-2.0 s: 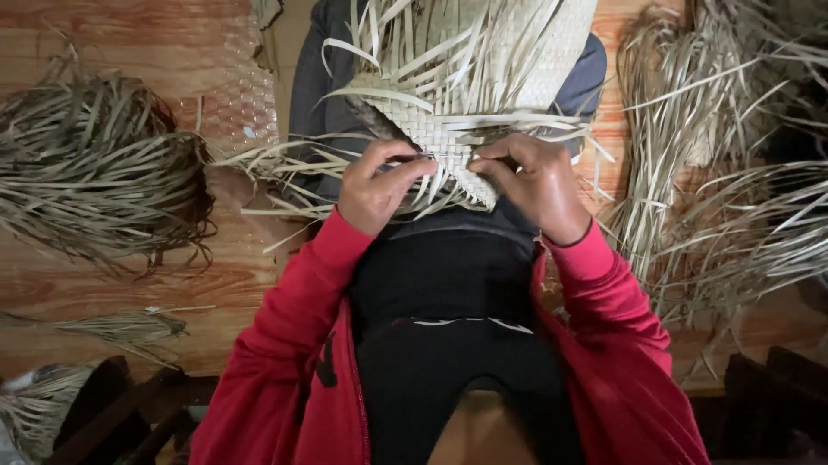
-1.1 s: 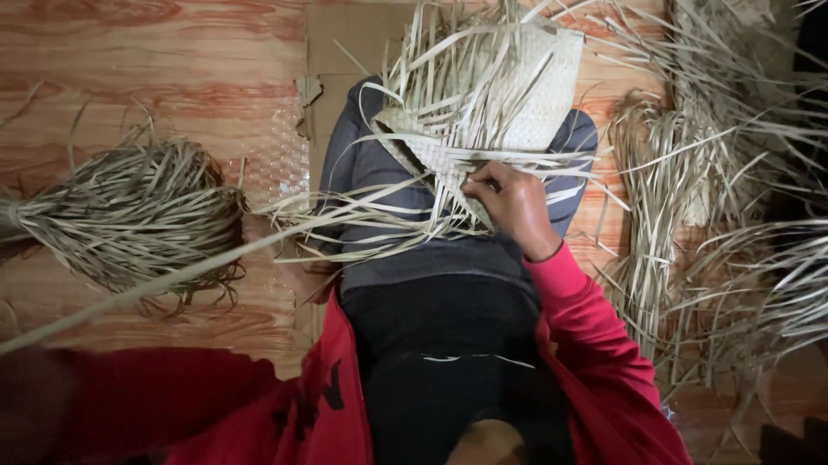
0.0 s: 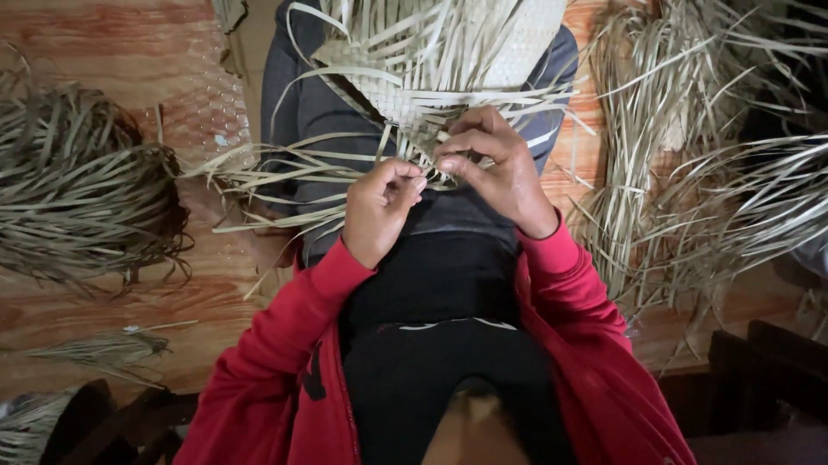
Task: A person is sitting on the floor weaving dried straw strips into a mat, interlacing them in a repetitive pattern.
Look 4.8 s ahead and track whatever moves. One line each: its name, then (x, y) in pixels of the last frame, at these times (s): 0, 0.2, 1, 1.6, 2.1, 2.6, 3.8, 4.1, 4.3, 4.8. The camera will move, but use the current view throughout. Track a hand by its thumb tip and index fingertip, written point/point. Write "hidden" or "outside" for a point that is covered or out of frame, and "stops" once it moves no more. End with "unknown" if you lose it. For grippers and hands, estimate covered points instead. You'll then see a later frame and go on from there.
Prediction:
long straw strip: (384, 155) (382, 155) (389, 212) (390, 214) (377, 223) (372, 214) (384, 155) (371, 172) hidden hidden
thin metal weaving needle: hidden hidden hidden hidden hidden hidden (477, 152) (486, 145) (489, 146) (560, 116)
left hand: (420, 180)/(419, 173) (426, 177)/(424, 170) (395, 160)/(395, 148) (398, 143)/(380, 134) (412, 154)/(402, 149) (414, 158)/(403, 174) (392, 170)/(386, 154) (356, 177)/(355, 171) (365, 166)/(365, 142) (418, 141)/(406, 159)
right hand: (436, 163)/(438, 152) (432, 163)/(436, 159) (443, 158)/(452, 149) (443, 157)/(445, 153) (451, 157)/(450, 150) (492, 158)/(480, 156) (476, 154)/(471, 145) (484, 153)/(482, 143) (488, 154)/(484, 143) (582, 124)/(582, 123)

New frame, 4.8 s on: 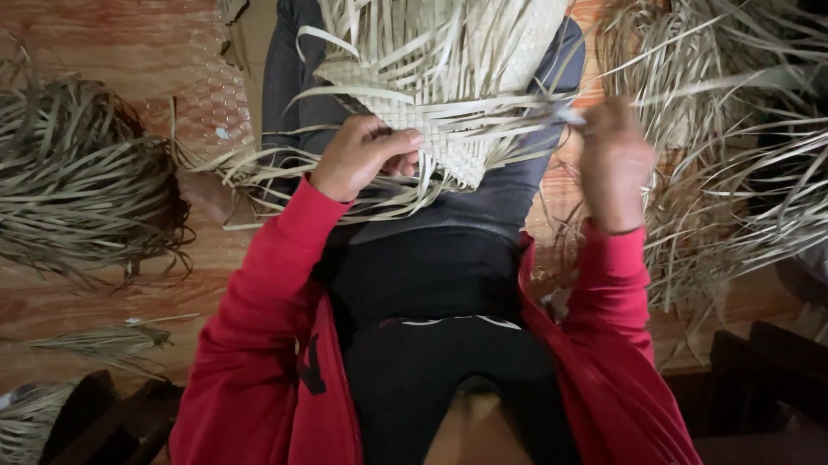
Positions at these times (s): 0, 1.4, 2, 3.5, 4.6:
left hand: (421, 138)/(409, 156) (403, 145)/(399, 127) (415, 162)/(412, 156) (422, 163)/(406, 184) (414, 175)/(414, 186)
right hand: (586, 123)/(586, 122) (486, 155)/(469, 154) (475, 159)/(460, 159) (468, 163)/(463, 162) (478, 171)/(462, 173)

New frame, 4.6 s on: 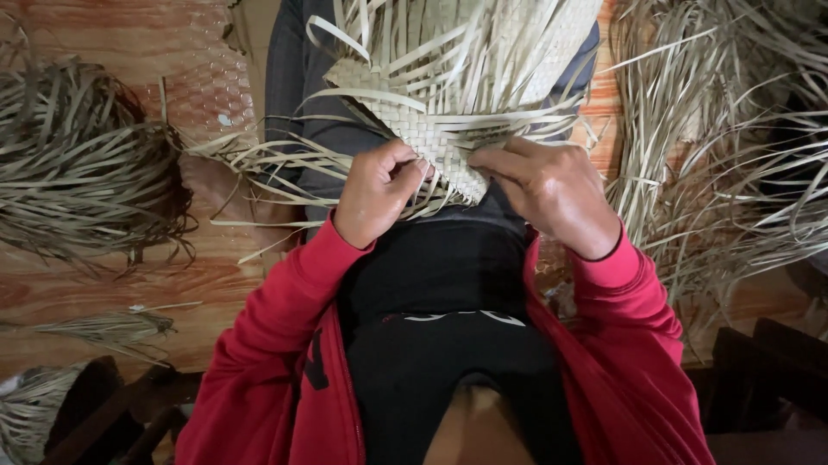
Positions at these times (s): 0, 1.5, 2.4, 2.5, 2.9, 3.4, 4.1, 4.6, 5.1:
woven straw mat: (459, 75) (465, 76) (464, 77) (464, 77) (463, 77) (461, 76) (462, 69) (462, 62) (464, 49)
long straw strip: hidden hidden hidden hidden hidden hidden (417, 177) (382, 254) (383, 222)
left hand: (423, 169)/(422, 180) (425, 159)/(423, 173) (427, 163)/(431, 166) (426, 161)/(432, 162) (428, 167)/(432, 170) (419, 162)/(418, 178) (407, 155)/(402, 135) (406, 237)/(406, 239) unknown
right hand: (490, 166)/(474, 168) (481, 169)/(475, 166) (485, 172)/(479, 171) (485, 173)/(476, 172) (479, 171)/(479, 161) (487, 166)/(487, 167) (464, 167)/(480, 153) (449, 149)/(465, 136) (446, 143)/(467, 130)

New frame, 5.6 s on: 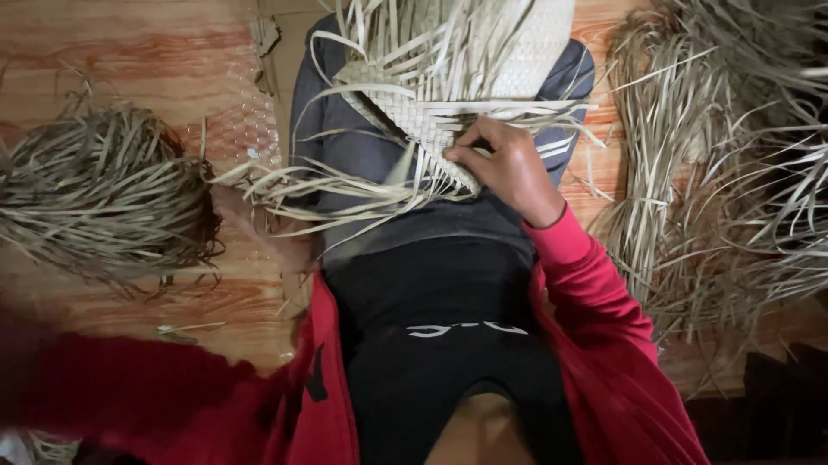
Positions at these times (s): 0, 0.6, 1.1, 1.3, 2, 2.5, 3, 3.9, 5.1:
long straw strip: (386, 194) (416, 173) (411, 174) (411, 176) (372, 233) (422, 178) hidden hidden hidden
left hand: (90, 243)/(112, 223) (411, 176)/(420, 174) (412, 161)/(411, 155) (411, 161)/(410, 157) (422, 160)/(405, 158) (425, 171)/(417, 182) (410, 163)/(399, 174) (415, 165)/(397, 170) (395, 194)/(391, 189)
right hand: (444, 159)/(460, 146) (446, 158)/(455, 144) (450, 165)/(460, 153) (449, 168)/(458, 158) (450, 161)/(456, 155) (454, 168)/(455, 163) (558, 164)/(538, 158) (507, 173)/(501, 167) (451, 153)/(457, 148)

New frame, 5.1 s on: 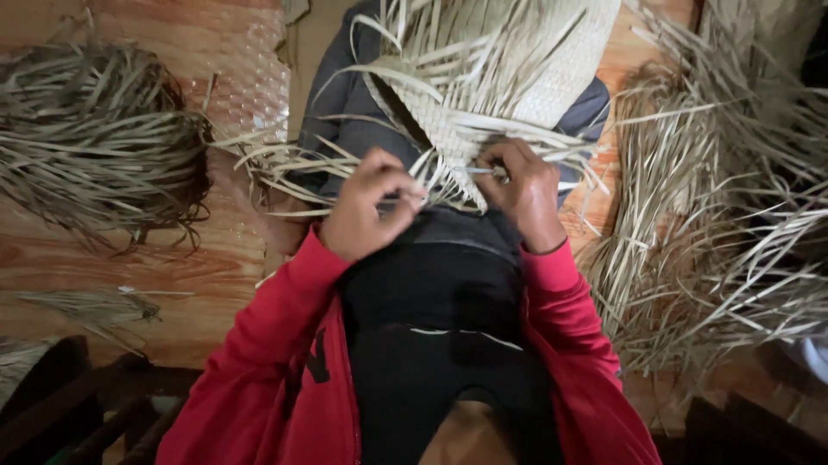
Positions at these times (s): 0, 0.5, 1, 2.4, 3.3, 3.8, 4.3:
thin metal weaving needle: (480, 171) (488, 171) (493, 172) (500, 185) (617, 157) hidden hidden
left hand: (418, 197)/(416, 191) (433, 206)/(419, 204) (420, 185)/(424, 177) (451, 154)/(440, 175) (439, 160)/(428, 176) (428, 148)/(430, 153) (455, 170)/(425, 188)
right hand: (474, 166)/(483, 162) (481, 163)/(487, 160) (493, 157)/(500, 158) (497, 165)/(504, 161) (608, 174)/(622, 161) (509, 182)/(489, 175) (517, 182)/(499, 174)

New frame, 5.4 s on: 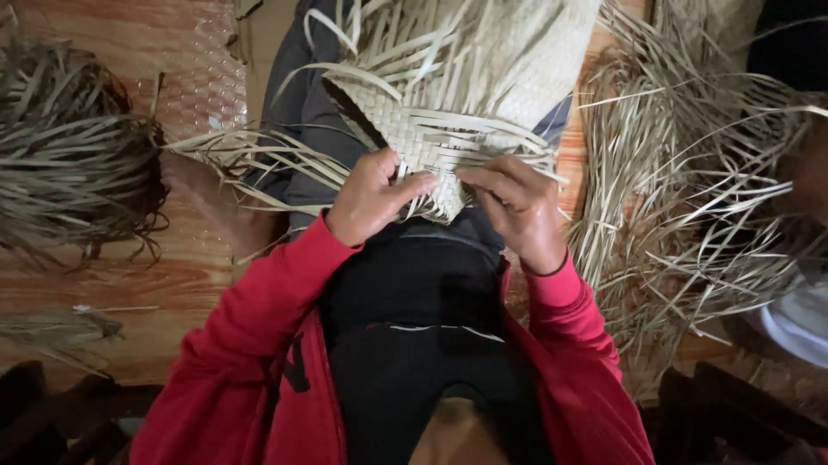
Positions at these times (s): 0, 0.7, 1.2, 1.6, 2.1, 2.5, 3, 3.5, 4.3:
woven straw mat: (455, 85) (459, 91) (462, 93) (460, 95) (463, 97) (465, 99) (463, 93) (464, 96) (466, 99)
left hand: (444, 180)/(409, 195) (424, 176)/(399, 198) (419, 179)/(403, 198) (415, 190)/(406, 204) (413, 189)/(405, 203) (407, 194)/(402, 209) (412, 186)/(402, 201) (407, 178)/(408, 189) (415, 185)/(416, 194)
right hand: (474, 178)/(459, 174) (486, 199)/(448, 185) (473, 189)/(451, 185) (468, 184)/(456, 184) (478, 201)/(461, 193) (469, 196)/(452, 192) (476, 203)/(452, 194) (474, 201)/(452, 195) (473, 193)/(459, 194)

